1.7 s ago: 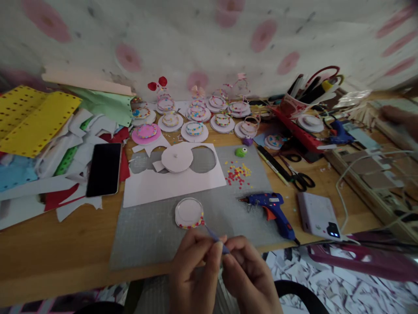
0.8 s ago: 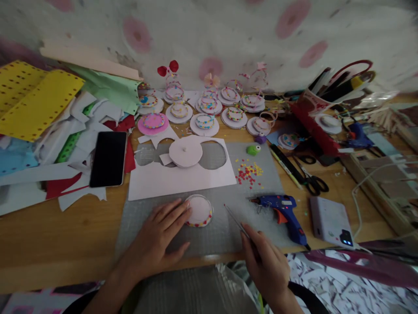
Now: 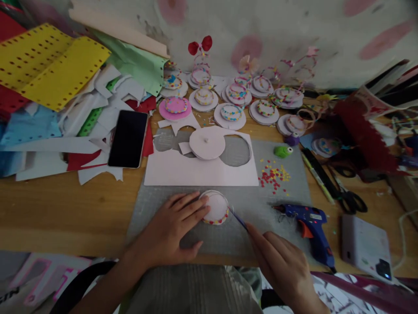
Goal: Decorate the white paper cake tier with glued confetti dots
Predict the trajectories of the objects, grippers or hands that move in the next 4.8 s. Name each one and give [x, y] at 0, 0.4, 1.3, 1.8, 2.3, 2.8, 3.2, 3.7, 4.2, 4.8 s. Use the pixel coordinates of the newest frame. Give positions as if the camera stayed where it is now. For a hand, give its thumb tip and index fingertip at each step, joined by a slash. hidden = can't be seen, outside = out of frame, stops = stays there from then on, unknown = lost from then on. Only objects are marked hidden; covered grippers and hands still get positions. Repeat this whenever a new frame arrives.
blue tweezers: [245, 225] [243, 225] [240, 222] [239, 221] [249, 226] [245, 224] [245, 225] [245, 225] [247, 225] [257, 223]
right hand: [255, 245]/[245, 225] [256, 245]/[244, 226] [256, 243]/[242, 227] [257, 245]/[240, 226] [256, 235]/[248, 224] [260, 242]/[249, 225] [261, 243]/[251, 227] [257, 237]/[248, 230] [256, 234]/[246, 228] [259, 229]/[252, 222]

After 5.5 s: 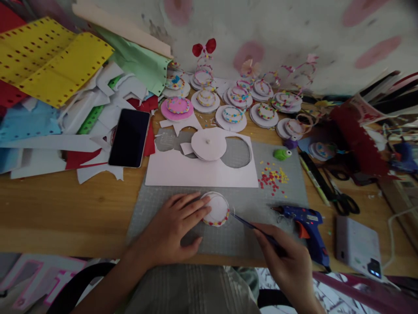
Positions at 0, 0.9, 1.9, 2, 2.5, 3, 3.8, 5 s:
blue tweezers: [252, 227] [253, 225] [251, 226] [253, 225] [271, 223] [250, 226] [312, 220] [325, 191]
left hand: [196, 235]/[214, 209] [196, 234]/[212, 209] [196, 234]/[212, 209] [196, 234]/[212, 210] [195, 234]/[213, 209] [195, 234]/[214, 210] [195, 232]/[213, 211] [192, 219]/[206, 201]
right hand: [256, 232]/[251, 229] [255, 228]/[251, 225] [253, 229]/[249, 226] [253, 229]/[250, 227] [275, 228]/[273, 226] [251, 233]/[247, 228] [329, 232]/[316, 224] [326, 192]/[319, 191]

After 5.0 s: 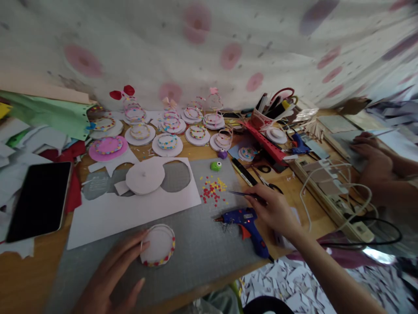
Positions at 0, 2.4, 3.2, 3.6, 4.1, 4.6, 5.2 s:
blue tweezers: [248, 194] [234, 215] outside outside outside outside outside
yellow confetti dot: hidden [207, 208] outside outside outside outside [99, 289]
right hand: [248, 196]/[245, 196] [235, 219]/[233, 218] outside outside outside outside [175, 308]/[176, 305]

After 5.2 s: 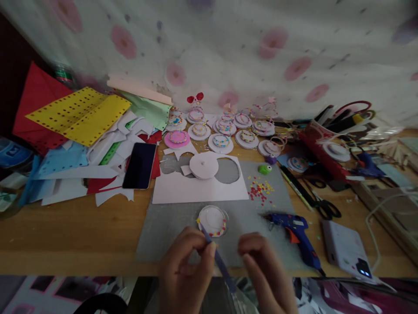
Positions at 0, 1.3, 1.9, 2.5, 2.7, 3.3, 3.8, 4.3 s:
blue tweezers: [218, 259] [222, 262] [222, 264] [220, 261] [220, 260] [210, 260] [223, 249] [255, 239]
blue hot glue gun: [294, 226] [296, 222] [288, 225] [294, 227] [298, 227] [296, 220] [295, 216] [295, 216]
yellow confetti dot: [198, 221] [221, 238] [221, 239] [220, 237] [219, 234] [205, 224] [214, 216] [242, 216]
left hand: [209, 244]/[211, 258] [216, 271]/[207, 288] [215, 273]/[205, 291] [213, 268]/[204, 288] [213, 267]/[206, 285] [205, 249]/[199, 267] [222, 243]/[219, 258] [256, 240]/[258, 256]
right hand: [250, 253]/[246, 254] [277, 236]/[293, 229] [269, 239]/[285, 234] [270, 238]/[289, 230] [273, 239]/[297, 233] unknown

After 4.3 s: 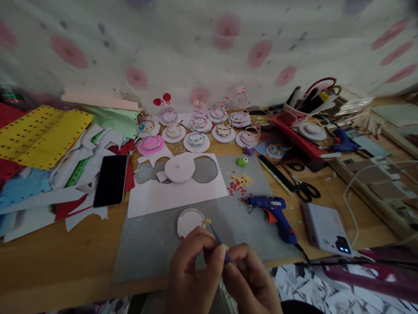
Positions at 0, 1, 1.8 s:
blue tweezers: [221, 244] [217, 231] [220, 228]
yellow confetti dot: [208, 221] [209, 210] [210, 207]
left hand: [220, 246]/[220, 264] [192, 245]/[192, 211] [191, 241]/[194, 211]
right hand: [231, 266]/[227, 269] [226, 240]/[219, 238] [226, 234]/[220, 233]

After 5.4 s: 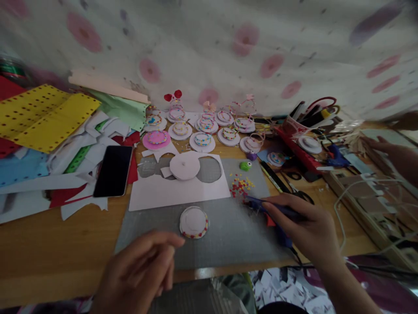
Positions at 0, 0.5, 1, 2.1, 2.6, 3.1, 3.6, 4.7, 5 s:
blue tweezers: [271, 206] [265, 268] [260, 259] [227, 264] [210, 263] [195, 262] [182, 262] [188, 281] [190, 280]
blue hot glue gun: [278, 216] [278, 216] [278, 216] [278, 216] [278, 216] [272, 210] [285, 214] [260, 234] [266, 234]
red confetti dot: [244, 195] [216, 249] [201, 249] [196, 251] [191, 247] [187, 243] [183, 240] [192, 255] [193, 257]
left hand: [174, 245]/[183, 243] [213, 260]/[223, 250] [198, 252]/[208, 253] [212, 274]/[213, 254] unknown
right hand: [265, 205]/[262, 204] [260, 267]/[254, 262] [255, 260]/[247, 259] [225, 264]/[222, 270] unknown

